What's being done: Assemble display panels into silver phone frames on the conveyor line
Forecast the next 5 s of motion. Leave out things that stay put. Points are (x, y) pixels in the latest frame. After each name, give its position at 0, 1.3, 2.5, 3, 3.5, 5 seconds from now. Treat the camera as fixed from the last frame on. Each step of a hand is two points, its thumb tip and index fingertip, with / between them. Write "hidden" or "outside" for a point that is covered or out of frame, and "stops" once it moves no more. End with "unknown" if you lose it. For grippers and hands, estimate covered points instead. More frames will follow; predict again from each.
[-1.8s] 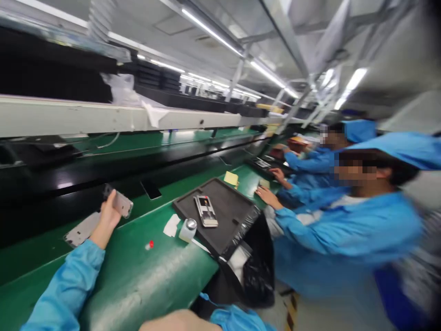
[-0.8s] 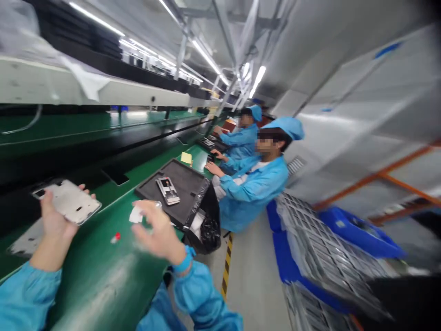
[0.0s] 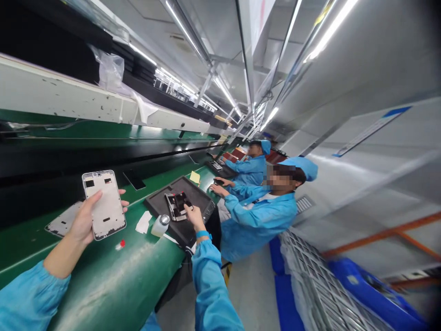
silver phone frame: (104, 204) (136, 250) (43, 219) (89, 245) (81, 232) (85, 243)
phone display panel: (181, 203) (138, 222) (67, 191) (122, 216) hidden (107, 241)
left hand: (107, 191)/(119, 191) (139, 282)/(140, 218) (24, 209)/(77, 192) (60, 218)/(117, 227) (41, 217)/(105, 207) (89, 243)/(87, 201)
right hand: (182, 203)/(184, 203) (158, 213)/(146, 208) (116, 242)/(123, 244) (125, 225)/(112, 240) unknown

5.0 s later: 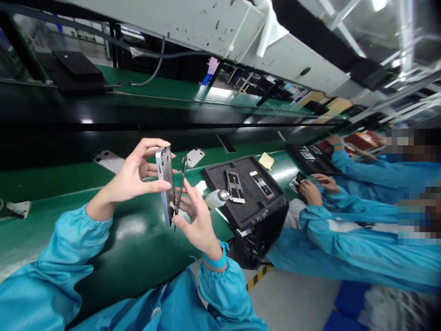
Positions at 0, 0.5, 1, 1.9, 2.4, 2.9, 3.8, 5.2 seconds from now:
silver phone frame: (165, 186) (154, 206) (154, 209) (172, 199) (176, 218) (182, 230) (149, 185) hidden
phone display panel: (181, 191) (191, 211) (193, 216) (176, 194) (176, 218) (182, 230) (149, 185) hidden
left hand: (168, 187)/(169, 148) (142, 232)/(151, 157) (142, 247)/(146, 156) (181, 197)/(179, 154) (163, 164)/(195, 180) (185, 184)/(203, 189) (131, 131)/(151, 141) unknown
right hand: (171, 218)/(180, 176) (171, 270)/(183, 201) (178, 278)/(187, 203) (164, 230)/(169, 181) (206, 186)/(175, 176) (200, 190)/(184, 210) (164, 212)/(168, 235) (234, 188)/(238, 184)

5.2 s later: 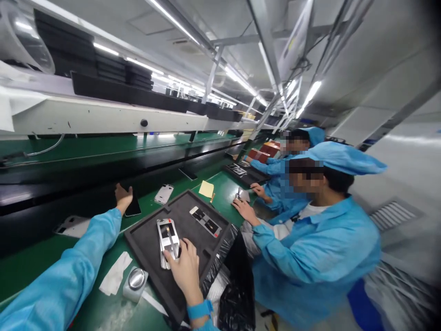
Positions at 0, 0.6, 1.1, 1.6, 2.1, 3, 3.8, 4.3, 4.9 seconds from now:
silver phone frame: (164, 194) (171, 189) (162, 168) (67, 232) outside outside outside outside (2, 319)
phone display panel: (168, 239) (173, 240) (175, 242) (182, 248) outside hidden outside outside outside
right hand: (168, 251)/(175, 242) (173, 253)/(182, 244) (177, 245)/(182, 246) (191, 250)/(191, 264) outside/(34, 319) unknown

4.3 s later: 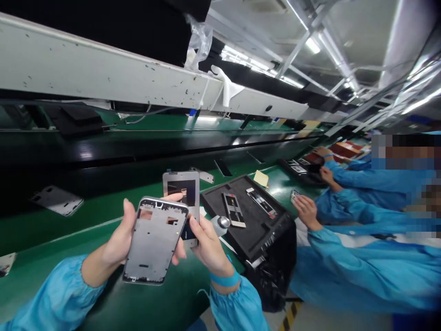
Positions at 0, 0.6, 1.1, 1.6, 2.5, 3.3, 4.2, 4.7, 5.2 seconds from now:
silver phone frame: (155, 241) (152, 221) (146, 214) (150, 213) (155, 224) (158, 240) (163, 248) (144, 229) (149, 242)
phone display panel: (183, 198) (196, 231) (181, 236) (178, 235) (162, 224) (158, 240) (163, 248) (144, 229) (149, 242)
left hand: (128, 196)/(181, 194) (119, 191)/(150, 170) (119, 195)/(140, 172) (135, 197)/(143, 174) (160, 212)/(161, 190) (152, 197)/(178, 205) (168, 202)/(178, 211) (138, 186)/(159, 191) (117, 209)/(157, 206)
right hand: (194, 219)/(175, 218) (196, 277)/(190, 231) (181, 277)/(176, 232) (176, 282)/(170, 226) (155, 262)/(162, 210) (188, 222)/(168, 207) (192, 215)/(180, 236) (152, 253)/(161, 275) (151, 283)/(164, 288)

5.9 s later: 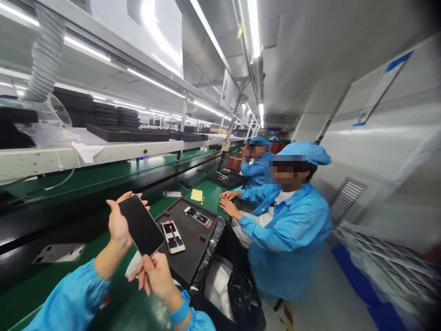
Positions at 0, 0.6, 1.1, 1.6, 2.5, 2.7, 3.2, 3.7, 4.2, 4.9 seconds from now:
silver phone frame: (141, 225) (153, 211) (158, 207) hidden hidden hidden hidden hidden hidden hidden
silver phone frame: (172, 194) (172, 194) (172, 194) (182, 197) (112, 314) (125, 325) (138, 269) (114, 245) (92, 304) outside
phone display panel: (141, 225) (153, 211) (158, 207) hidden hidden hidden hidden hidden hidden hidden
phone display panel: (173, 236) (175, 238) (179, 241) (181, 229) (154, 251) (124, 259) (91, 248) (53, 235) (87, 241) (73, 253)
right hand: (145, 255)/(140, 277) (177, 246)/(180, 236) (182, 243)/(188, 243) (193, 228)/(193, 228) (161, 259)/(164, 260) (131, 273)/(136, 261) (104, 236)/(110, 239) (106, 299)/(111, 308) (109, 276)/(113, 289) (80, 279)/(81, 280)

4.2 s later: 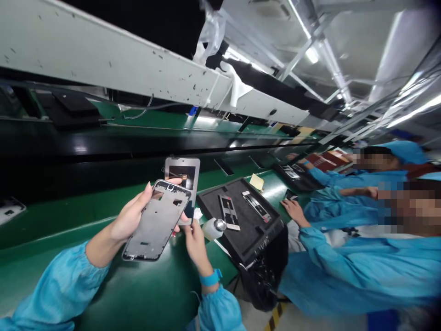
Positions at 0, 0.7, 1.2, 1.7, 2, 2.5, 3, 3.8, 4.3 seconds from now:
silver phone frame: (157, 222) (169, 238) (173, 264) (160, 238) (145, 212) (154, 215) (174, 218) (197, 255) (228, 289)
phone display panel: (182, 182) (198, 198) (207, 218) (193, 226) (186, 230) (179, 227) (174, 211) (170, 242) (191, 261)
left hand: (152, 176)/(178, 176) (162, 195)/(195, 199) (160, 219)/(201, 218) (139, 182)/(179, 177) (128, 170)/(149, 155) (143, 187)/(155, 167) (171, 202)/(170, 179) (161, 194)/(176, 200) unknown
right hand: (186, 216)/(184, 225) (203, 226)/(188, 220) (214, 245)/(178, 235) unknown

